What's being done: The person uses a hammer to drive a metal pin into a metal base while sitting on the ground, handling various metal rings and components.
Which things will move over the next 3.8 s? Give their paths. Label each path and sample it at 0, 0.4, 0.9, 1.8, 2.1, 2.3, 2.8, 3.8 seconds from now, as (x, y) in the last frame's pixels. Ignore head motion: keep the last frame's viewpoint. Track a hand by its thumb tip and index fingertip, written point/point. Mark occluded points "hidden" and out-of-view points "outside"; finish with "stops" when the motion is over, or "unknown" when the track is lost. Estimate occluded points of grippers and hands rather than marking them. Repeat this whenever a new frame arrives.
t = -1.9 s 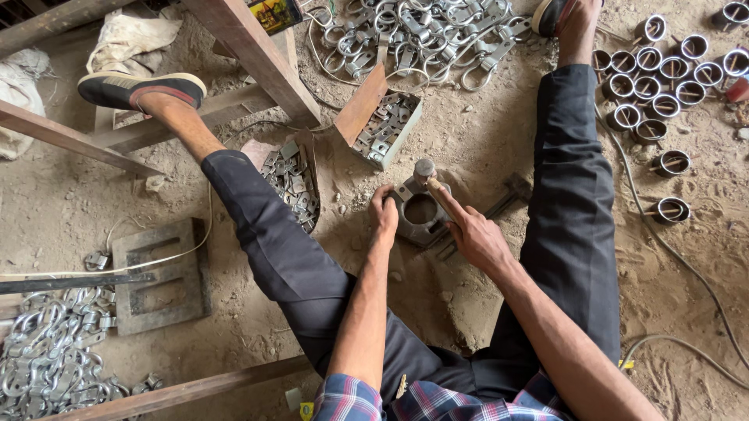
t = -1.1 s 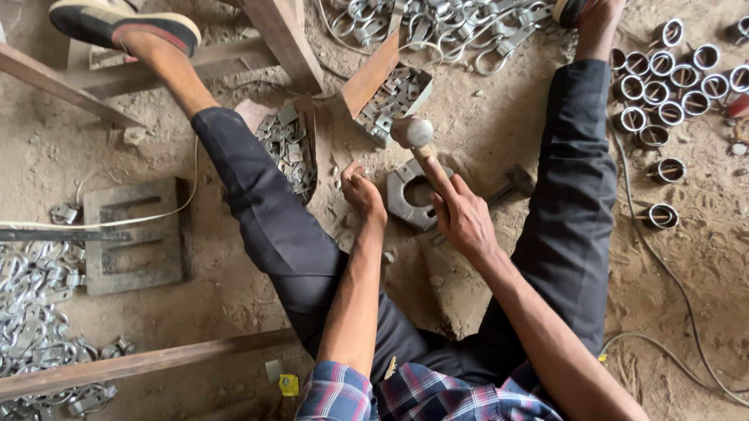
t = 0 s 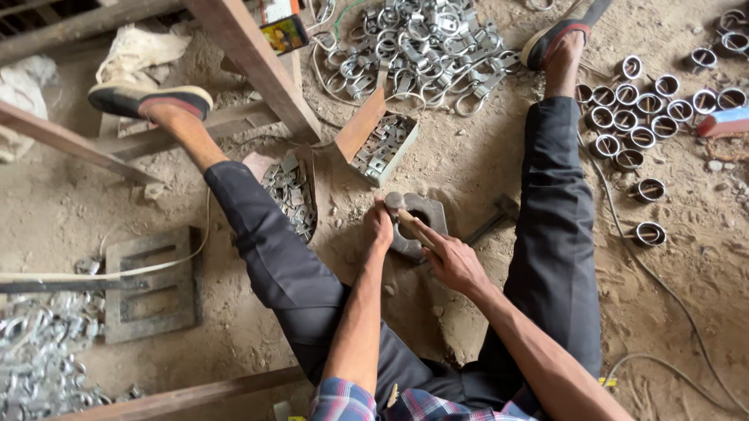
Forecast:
hammer with wooden handle: (408, 219) (434, 203) (432, 203) (431, 207) (432, 208) (425, 199) (403, 207) hidden
small metal plate with pin: (376, 209) (396, 205) (397, 204) (393, 208) (393, 210) hidden hidden hidden
left hand: (378, 199)/(391, 211) (386, 213)/(376, 185) (402, 210)/(397, 197) (403, 214)/(382, 189) (394, 220)/(379, 189) (372, 217)/(353, 192) (368, 218)/(350, 193) (373, 223)/(369, 215)
right hand: (426, 252)/(416, 216) (445, 240)/(441, 201) (442, 240)/(436, 201) (439, 243)/(436, 203) (439, 244)/(436, 205) (435, 234)/(431, 198) (421, 241)/(409, 206) (402, 272)/(391, 242)

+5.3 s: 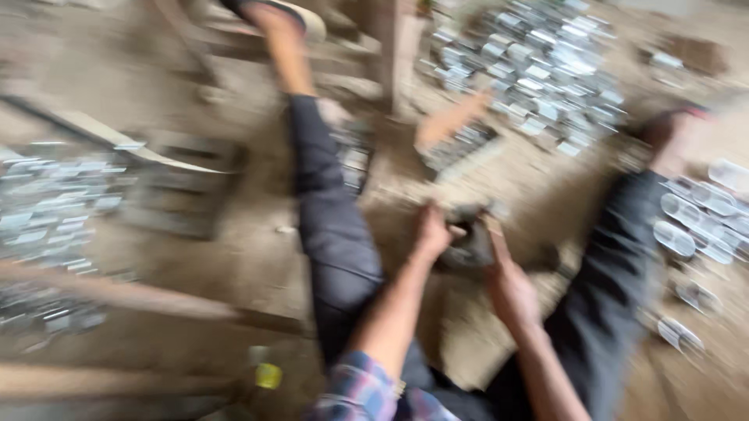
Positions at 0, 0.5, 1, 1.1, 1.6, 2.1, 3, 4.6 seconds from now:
hammer with wooden handle: (496, 232) (513, 209) (490, 216) (489, 218) (500, 211) (522, 210) (539, 212) (562, 227)
left hand: (465, 227)/(441, 194) (426, 201)/(426, 185) (430, 200)/(431, 187) (437, 203)/(438, 189) (438, 202)/(439, 188) (432, 193)/(431, 181) (493, 215)/(504, 193) (508, 234)/(507, 209)
right hand: (498, 267)/(498, 233) (508, 249)/(519, 213) (491, 255)/(497, 217) (491, 257)/(497, 219) (503, 251)/(511, 214) (519, 255)/(531, 217) (522, 252)/(547, 221) (553, 264)/(569, 236)

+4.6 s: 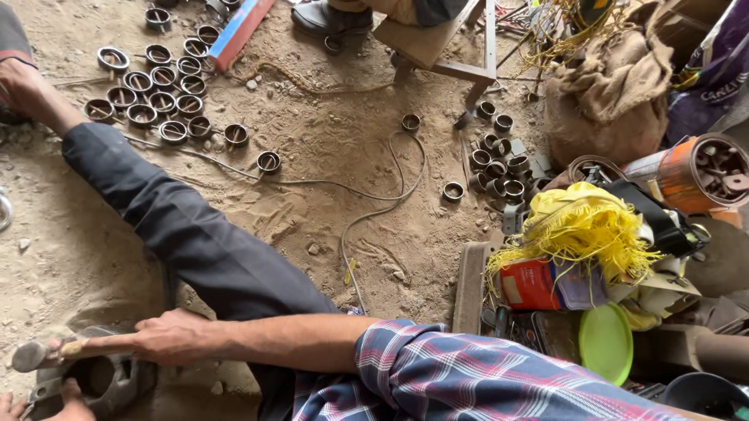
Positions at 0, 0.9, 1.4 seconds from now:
hammer with wooden handle: (70, 349) (56, 390) outside
left hand: (99, 380)/(48, 394) (82, 397)/outside outside
right hand: (137, 347)/(88, 339) (129, 386)/(74, 385) outside

